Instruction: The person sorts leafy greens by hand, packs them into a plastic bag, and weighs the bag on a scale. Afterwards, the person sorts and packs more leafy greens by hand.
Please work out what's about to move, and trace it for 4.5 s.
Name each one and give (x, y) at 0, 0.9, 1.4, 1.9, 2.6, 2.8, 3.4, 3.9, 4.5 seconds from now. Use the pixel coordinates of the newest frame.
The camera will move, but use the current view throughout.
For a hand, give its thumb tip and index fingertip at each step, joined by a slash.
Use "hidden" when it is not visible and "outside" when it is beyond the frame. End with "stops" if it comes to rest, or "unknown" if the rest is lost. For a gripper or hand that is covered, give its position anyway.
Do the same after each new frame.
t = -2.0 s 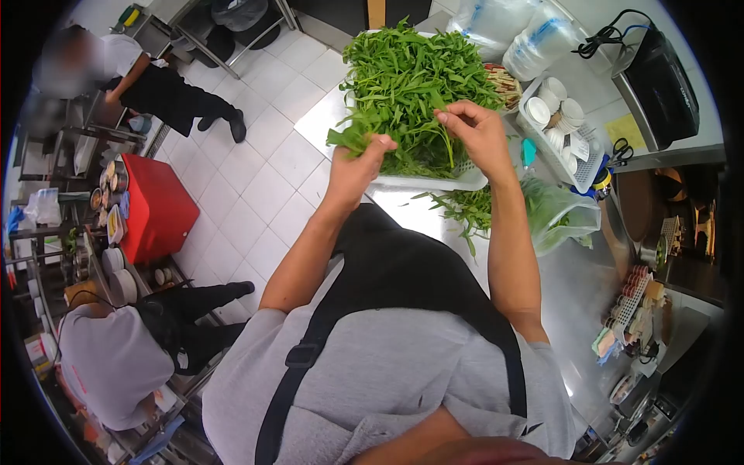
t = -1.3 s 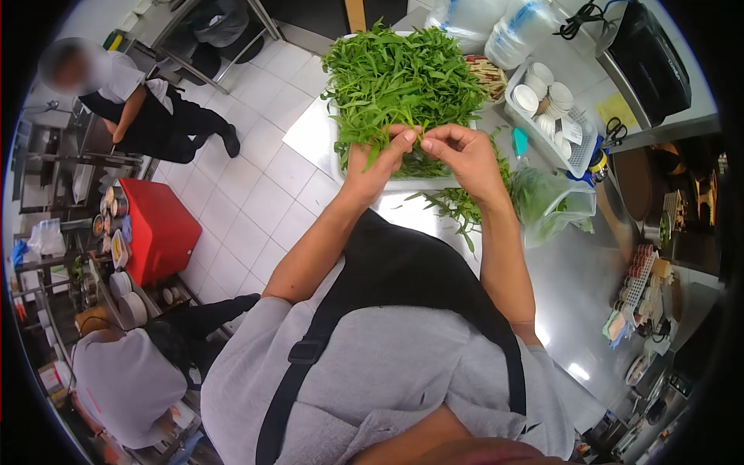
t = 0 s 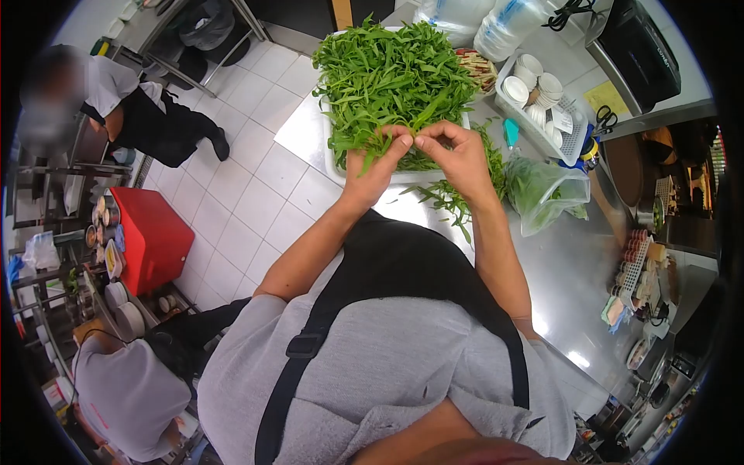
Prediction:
bunch of leafy greens: (366, 142) (428, 132) (434, 138) (477, 147) (557, 185) (554, 190) hidden hidden hidden
left hand: (407, 139)/(406, 137) (453, 138)/(455, 138) (461, 144)/(463, 145) (488, 162)/(498, 157) (552, 175)/(561, 161) (558, 188)/(579, 165) (556, 194)/(578, 179) (553, 415)/(563, 414) (366, 230)/(377, 224)
right hand: (419, 140)/(419, 139) (485, 167)/(488, 159) (482, 159)/(477, 157) (483, 179)/(485, 164) (568, 206)/(567, 203) (563, 211)/(563, 209) (583, 228)/(585, 217) (497, 267)/(495, 257) (405, 166)/(406, 164)

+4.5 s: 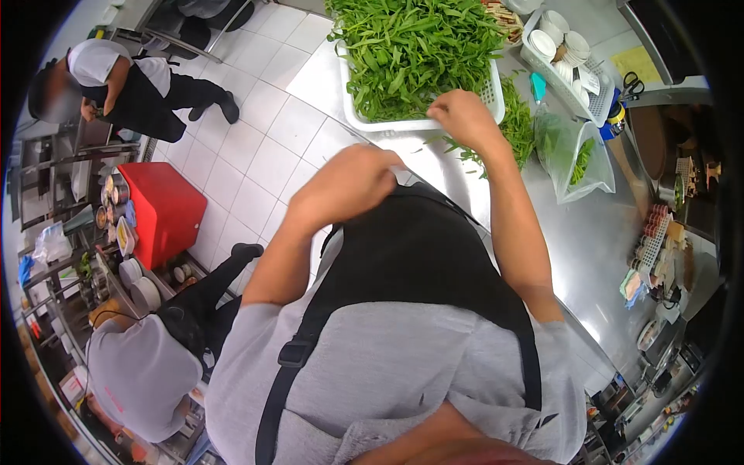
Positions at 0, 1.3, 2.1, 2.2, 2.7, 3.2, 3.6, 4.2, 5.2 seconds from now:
bunch of leafy greens: hidden hidden (481, 56) (476, 59) (465, 56) (468, 58) (449, 77) (433, 79) (437, 84)
left hand: (395, 175)/(406, 169) (390, 153)/(392, 139) (439, 56)/(438, 50) (444, 60)/(443, 57) (431, 56)/(436, 57) (415, 53)/(426, 53) (436, 74)/(439, 75) (426, 75)/(419, 77) (426, 83)/(424, 79)
right hand: (433, 111)/(433, 109) (424, 84)/(425, 85) (482, 55)/(467, 53) (480, 56)/(466, 53) (455, 66)/(457, 65) (473, 62)/(461, 55) (454, 69)/(448, 64) (442, 75)/(443, 71) (439, 84)/(439, 82)

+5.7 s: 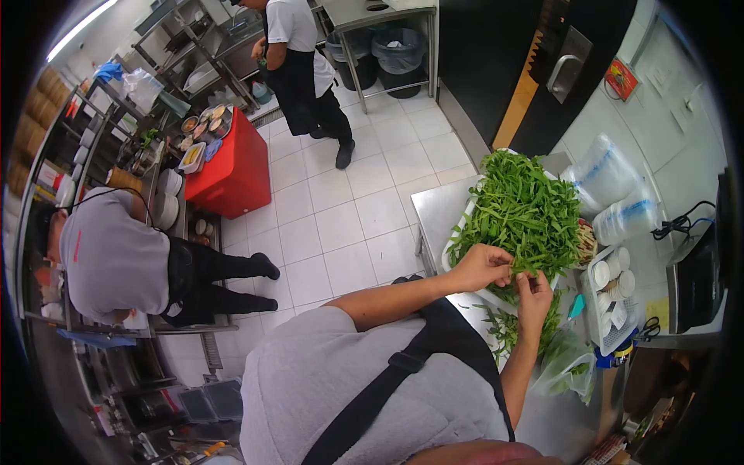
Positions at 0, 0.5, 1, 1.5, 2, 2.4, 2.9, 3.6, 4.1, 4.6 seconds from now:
bunch of leafy greens: (521, 269) (535, 274) (516, 273) (571, 279) (561, 299) (559, 301) (560, 302) (543, 274) (550, 273) (586, 288)
left hand: (510, 270)/(510, 268) (508, 261)/(512, 260) (510, 275)/(512, 271) (508, 262)/(513, 257) (516, 274)/(517, 270) (496, 279)/(492, 271) (511, 255)/(507, 254) (529, 261)/(530, 253) (506, 253)/(512, 236) (539, 251)/(540, 245)
right hand: (520, 274)/(521, 274) (542, 274)/(539, 273) (521, 280)/(520, 278) (557, 287)/(560, 283) (548, 303)/(552, 298) (546, 304)/(549, 297) (548, 303)/(550, 296) (534, 278)/(535, 269) (540, 272)/(536, 270) (574, 287)/(571, 278)

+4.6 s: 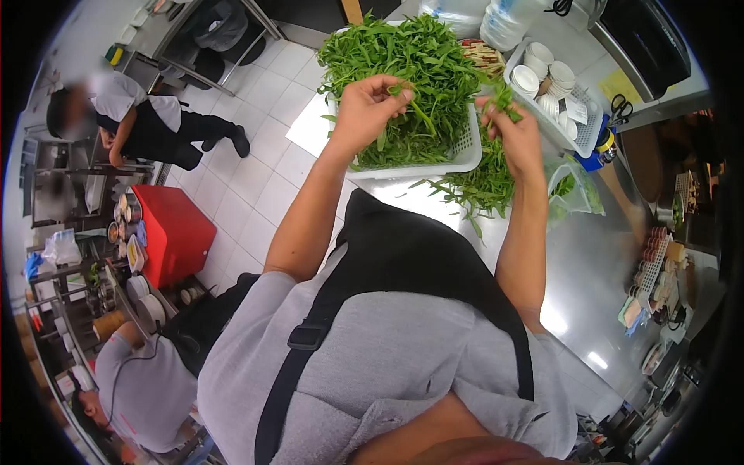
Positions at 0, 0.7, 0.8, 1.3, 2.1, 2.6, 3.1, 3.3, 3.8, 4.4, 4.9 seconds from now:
clear plastic bag of greens: (570, 188) (570, 188) (570, 188) (570, 188) (570, 188) (570, 188) (570, 188) (558, 210) (547, 201) (557, 197) (559, 194)
bunch of leafy greens: (501, 99) (520, 136) (525, 156) (514, 155) (514, 167) (526, 188) (571, 200) (592, 207) (564, 175) (556, 189) (558, 187)
leafy green stalk: (409, 102) (459, 114) (458, 111) (469, 138) (459, 150) (463, 150) hidden hidden hidden hidden hidden
left hand: (410, 96)/(409, 90) (466, 113)/(460, 116) (465, 113)/(462, 114) (483, 146)/(484, 142) (476, 155)/(479, 150) (480, 159)/(481, 158) (533, 183)/(533, 173) (556, 190)/(555, 176) (538, 183)/(552, 149) (552, 171)/(571, 146) (550, 183)/(559, 174)
right hand: (484, 106)/(475, 99) (502, 146)/(501, 141) (515, 162)/(515, 157) (503, 162)/(504, 160) (508, 168)/(512, 168) (522, 175)/(506, 168) (555, 202)/(544, 198) (584, 207)/(579, 194) (560, 192)/(563, 176) (570, 209)/(567, 193) (567, 205)/(575, 196)

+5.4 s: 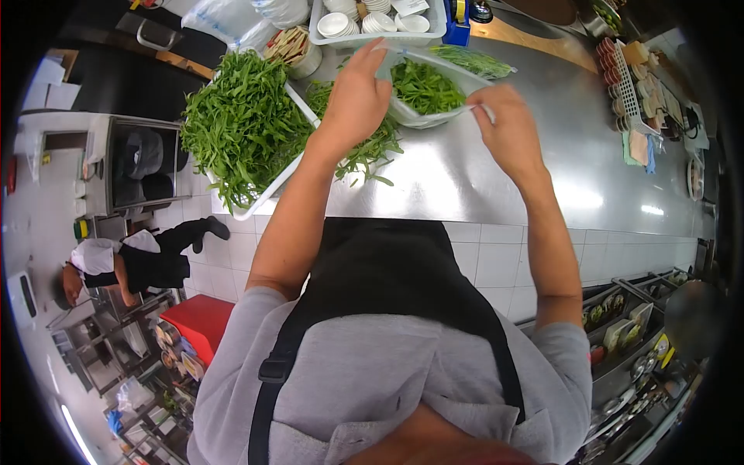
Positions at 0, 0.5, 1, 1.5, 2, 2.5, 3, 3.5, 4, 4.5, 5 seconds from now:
clear plastic bag of greens: (428, 90) (535, 189) (616, 322) (620, 325) (655, 328) (647, 347) (649, 363) (660, 360) (668, 360) (682, 371) (679, 364)
stainless steel bowl: hidden hidden (649, 363) (649, 363) (649, 363) (649, 363) (649, 366) (655, 376) (665, 362) stops
left hand: (378, 80)/(387, 48) (555, 155)/(578, 122) (606, 330)/(637, 292) (627, 322)/(627, 323) (665, 329)/(665, 330) (653, 362)/(655, 357) (647, 369)/(648, 367) (669, 367)/(670, 364) (677, 354)/(677, 350) (676, 333)/(675, 330) (678, 312)/(675, 310)
right hand: (480, 112)/(480, 104) (572, 206)/(590, 183) (617, 314)/(619, 307) (621, 322)/(630, 317) (647, 337)/(652, 333) (640, 354)/(646, 352) (645, 369)/(648, 368) (657, 371)/(659, 372) (665, 372)/(667, 372) (680, 382)/(681, 383) (680, 366)/(679, 375)

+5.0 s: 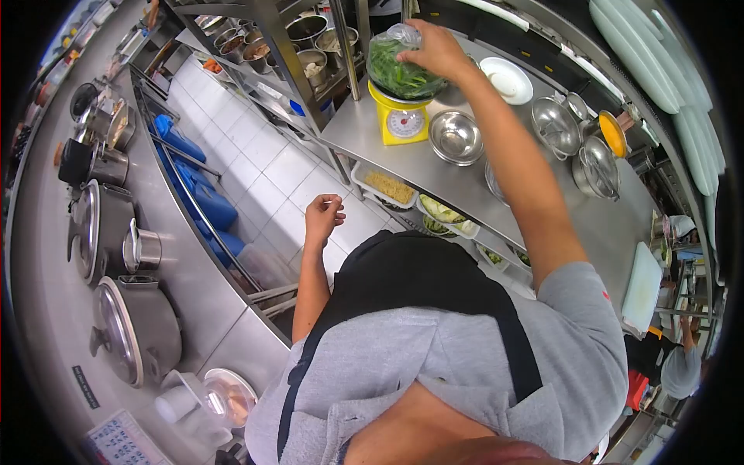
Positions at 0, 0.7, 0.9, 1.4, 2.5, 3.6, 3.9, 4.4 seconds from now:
clear plastic bag of greens: (402, 64) (423, 73) (423, 73) (441, 73) (541, 188) (611, 344) (619, 360) (635, 371)
left hand: (339, 196)/(338, 198) (369, 154)/(363, 149) (374, 149)/(369, 143) (414, 68)/(379, 37) (551, 127)/(550, 118) (635, 330)/(633, 321) (642, 350)/(641, 343) (651, 364)/(650, 362)
right hand: (401, 54)/(410, 21) (471, 155)/(472, 136) (461, 178)/(460, 162) (449, 232)/(452, 219) (453, 312)/(460, 314) (430, 400)/(428, 408) (440, 401)/(439, 408) (471, 393)/(467, 397)

